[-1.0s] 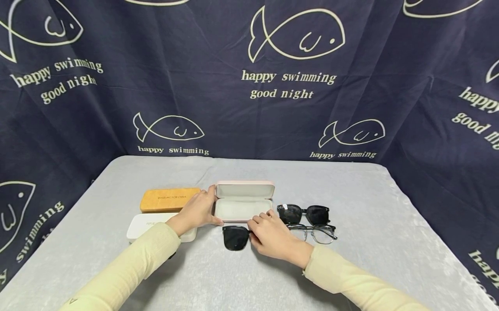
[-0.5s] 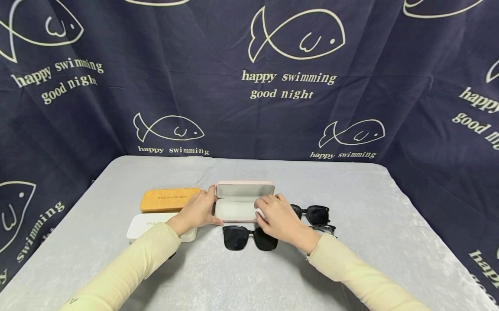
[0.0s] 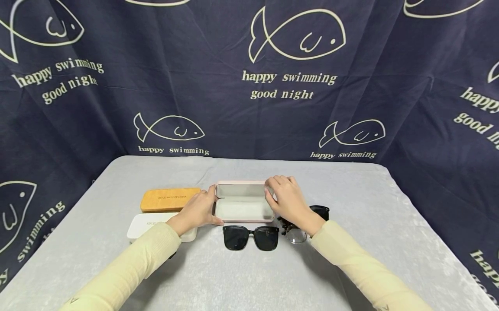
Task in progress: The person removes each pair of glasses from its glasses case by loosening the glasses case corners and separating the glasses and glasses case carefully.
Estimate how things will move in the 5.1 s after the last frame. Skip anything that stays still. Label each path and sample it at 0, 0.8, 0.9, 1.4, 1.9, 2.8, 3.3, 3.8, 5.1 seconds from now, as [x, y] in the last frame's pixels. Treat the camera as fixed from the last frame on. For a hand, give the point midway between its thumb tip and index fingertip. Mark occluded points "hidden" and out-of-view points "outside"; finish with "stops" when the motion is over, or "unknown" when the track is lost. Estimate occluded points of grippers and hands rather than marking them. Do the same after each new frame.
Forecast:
right hand: [271, 188] [272, 180] [272, 181] [271, 183] [270, 185] [269, 186] [269, 188] [268, 196] [267, 210]

